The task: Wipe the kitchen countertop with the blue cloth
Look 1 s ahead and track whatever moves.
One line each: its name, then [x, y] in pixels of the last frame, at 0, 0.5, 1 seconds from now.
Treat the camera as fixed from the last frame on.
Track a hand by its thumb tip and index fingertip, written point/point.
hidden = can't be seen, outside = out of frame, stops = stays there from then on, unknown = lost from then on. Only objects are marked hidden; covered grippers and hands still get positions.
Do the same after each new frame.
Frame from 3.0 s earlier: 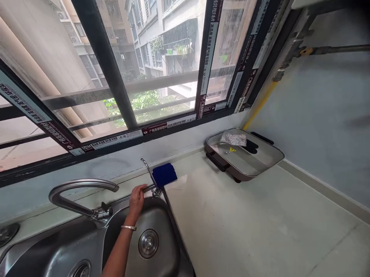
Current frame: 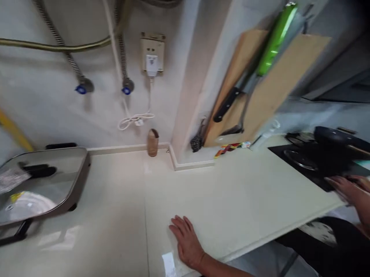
right hand: [180, 246]/[168, 228] [174, 239]/[171, 224] [224, 226]/[218, 211]

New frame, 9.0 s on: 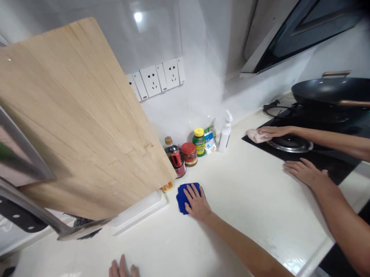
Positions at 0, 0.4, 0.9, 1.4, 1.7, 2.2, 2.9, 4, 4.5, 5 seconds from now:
blue cloth: [189, 198] [182, 189] [188, 232] [206, 261] [205, 258] [205, 276] outside [183, 197] [172, 266] [170, 274]
right hand: [184, 204]/[184, 190] [176, 193]/[176, 182] [185, 242]/[179, 223] [206, 270]/[198, 249] [203, 268]/[199, 244] outside/[201, 260] outside [178, 204]/[180, 191] outside/[165, 258] outside/[162, 265]

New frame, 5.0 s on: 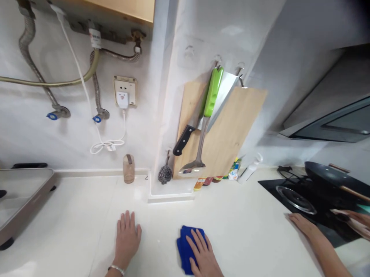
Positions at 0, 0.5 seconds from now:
blue cloth: [191, 249] [185, 212]
right hand: [191, 260]/[186, 238] [180, 218]/[182, 205]

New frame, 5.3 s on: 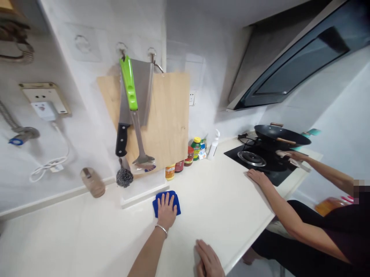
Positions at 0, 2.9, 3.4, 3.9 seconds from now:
blue cloth: [166, 204] [64, 239] [71, 211] [75, 252]
left hand: [174, 206]/[173, 195] [80, 230]/[78, 221] [84, 206]/[84, 198] [91, 251]/[91, 233]

